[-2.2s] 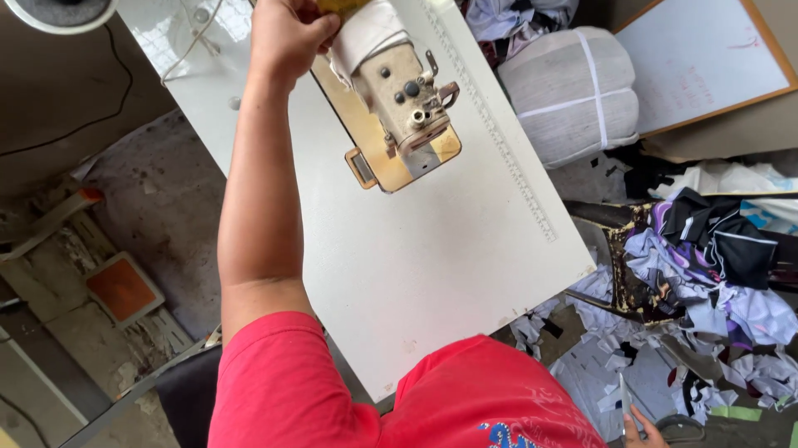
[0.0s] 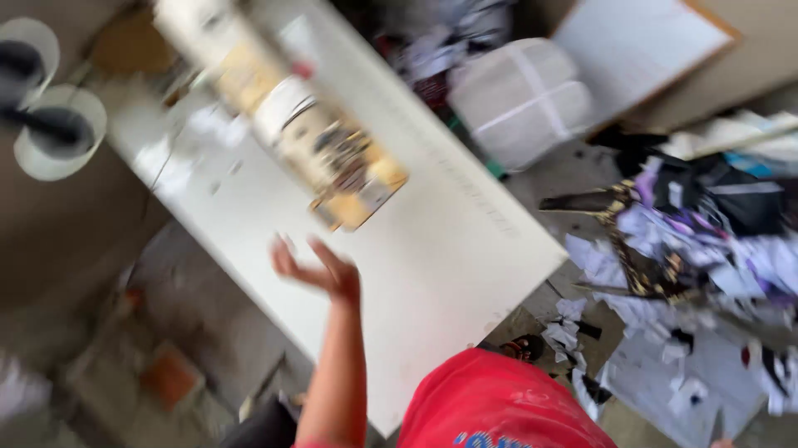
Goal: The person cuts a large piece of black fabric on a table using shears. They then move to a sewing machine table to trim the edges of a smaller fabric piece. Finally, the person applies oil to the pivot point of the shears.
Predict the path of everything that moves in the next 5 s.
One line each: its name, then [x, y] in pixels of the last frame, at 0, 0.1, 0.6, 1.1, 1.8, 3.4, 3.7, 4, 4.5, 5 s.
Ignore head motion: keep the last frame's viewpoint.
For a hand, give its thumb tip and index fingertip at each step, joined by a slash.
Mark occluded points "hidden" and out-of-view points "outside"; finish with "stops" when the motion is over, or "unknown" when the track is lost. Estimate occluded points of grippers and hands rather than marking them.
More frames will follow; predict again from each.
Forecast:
large metal tailor's shears: [718, 429] outside [769, 404] outside outside outside outside outside outside outside
left hand: [312, 241]/[282, 245] [437, 288]/[417, 274] [674, 421]/[660, 406] [781, 414]/[751, 420] outside outside outside outside outside outside
right hand: [752, 426]/[758, 416] [747, 444]/[759, 440] outside outside outside outside outside outside outside outside

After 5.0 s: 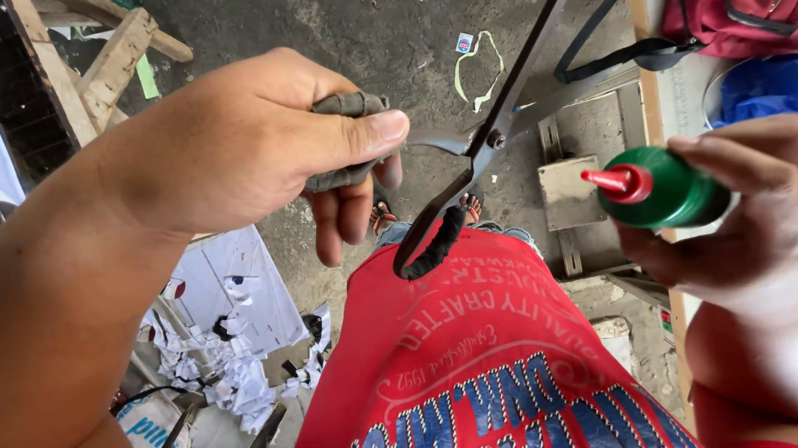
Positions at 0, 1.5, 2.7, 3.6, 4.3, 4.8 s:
large metal tailor's shears: [494, 138] [482, 164] [477, 176] [486, 173] [483, 172] [442, 168]
green oil bottle with red nozzle: [661, 188] [605, 165] [589, 178] [590, 176] [593, 178] [734, 127]
left hand: [401, 127]/[382, 193] [426, 142]/[404, 200] [420, 155]/[405, 209] [433, 150]/[415, 198] [426, 150]/[410, 196] [371, 155]/[369, 197]
right hand: [624, 205]/[689, 149] [585, 172]/[579, 121] [565, 175]/[563, 137] [573, 170]/[563, 138] [575, 173]/[560, 142] [684, 138]/[765, 115]

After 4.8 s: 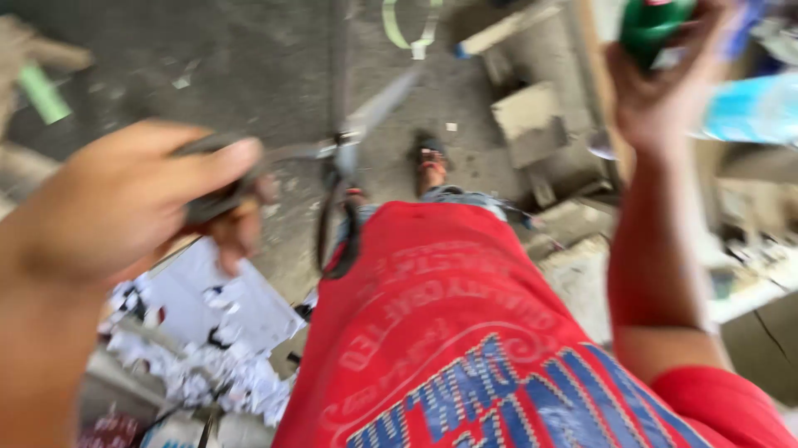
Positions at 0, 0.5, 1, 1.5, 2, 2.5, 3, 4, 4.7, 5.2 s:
large metal tailor's shears: [342, 144] [344, 124] [323, 121] [336, 81] [326, 106] [349, 118] [367, 154] [382, 160] stops
green oil bottle with red nozzle: [656, 25] [663, 69] [665, 69] [648, 78] [648, 78] [648, 78] [648, 78] [646, 37] [380, 109] [368, 112]
left hand: [251, 149]/[268, 196] [264, 141]/[282, 181] [257, 151]/[283, 186] [305, 143]/[329, 170] [331, 178]/[351, 206] [344, 187]/[359, 207] [321, 219]/[344, 221] [342, 222]/[366, 228] stops
right hand: [610, 48]/[687, 4] [639, 66]/[686, 66] [632, 65]/[673, 78] [363, 151]/[368, 181] [368, 162]/[384, 189] [380, 182]/[397, 201] [479, 141]/[479, 152] [621, 34]/[683, 32] [414, 88]/[405, 98] [399, 95]/[395, 103]

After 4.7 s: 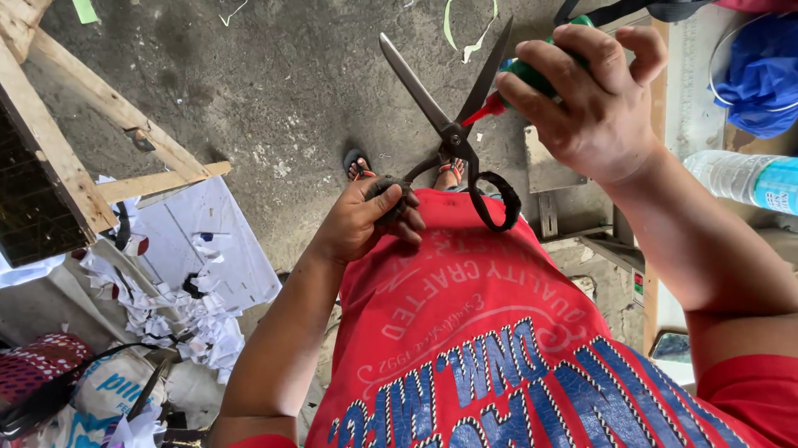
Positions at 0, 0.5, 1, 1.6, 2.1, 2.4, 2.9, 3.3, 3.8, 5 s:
large metal tailor's shears: [454, 139] [452, 142] [457, 141] [467, 135] [473, 138] [472, 138] [442, 138] [456, 126] [467, 97] [397, 125]
green oil bottle with red nozzle: [539, 68] [525, 68] [566, 66] [654, 82] [587, 71] [580, 69] [717, 105] [720, 130] stops
left hand: [397, 190]/[413, 204] [394, 191]/[411, 205] [398, 190]/[414, 205] [403, 181]/[418, 195] [411, 185]/[426, 199] [408, 184]/[425, 198] [390, 186]/[407, 194] [403, 177]/[417, 188] [432, 156]/[446, 176] [367, 194]/[365, 210]
right hand: [523, 70]/[507, 78] [503, 74]/[496, 81] [566, 53]/[550, 54] [626, 68]/[633, 70] [539, 72]/[532, 84] [530, 76]/[528, 80] [684, 99]/[741, 101] [702, 113]/[755, 144] [482, 146]/[480, 168] [435, 161]/[450, 175]

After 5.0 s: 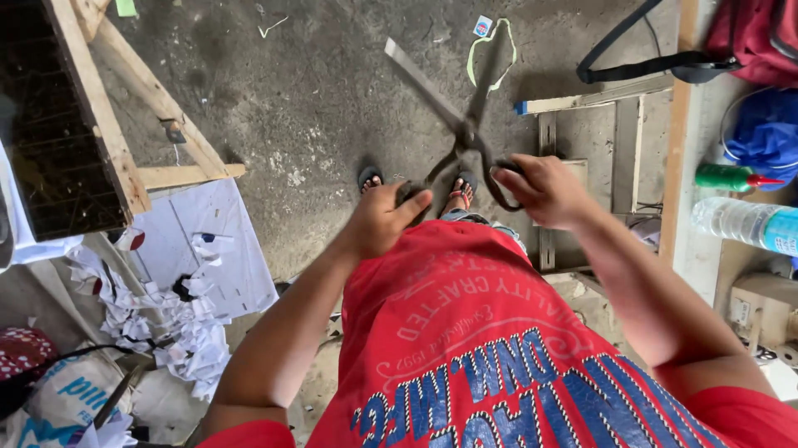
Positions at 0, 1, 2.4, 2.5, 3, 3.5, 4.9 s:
large metal tailor's shears: [466, 134] [290, 317] outside outside outside [173, 392] [514, 173]
left hand: [432, 195]/[424, 211] [347, 349]/[372, 355] outside outside outside [151, 426]/[156, 419] [461, 185]/[456, 209]
right hand: [496, 171]/[507, 185] [346, 309]/[343, 306] outside outside outside outside/[150, 414] [671, 210]/[702, 227]

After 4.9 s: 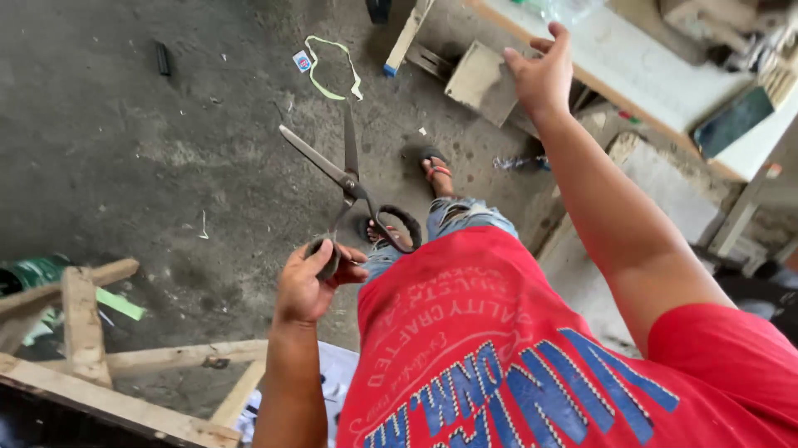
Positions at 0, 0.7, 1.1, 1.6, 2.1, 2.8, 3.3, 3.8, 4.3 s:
large metal tailor's shears: [352, 187] [364, 164] [369, 180] [368, 194] [367, 198] stops
green oil bottle with red nozzle: hidden outside [415, 91] [369, 133] [361, 139] [367, 103] [372, 84] [369, 89] [365, 115]
left hand: [327, 241]/[346, 255] [347, 219]/[367, 225] [353, 228]/[372, 234] [358, 241]/[370, 254] stops
right hand: [506, 45]/[548, 22] outside [416, 109]/[412, 80] [365, 129]/[362, 136] [359, 131]/[354, 142] [361, 101]/[357, 106] [385, 81]/[362, 84] [375, 86]/[360, 92] [360, 110]/[355, 117]

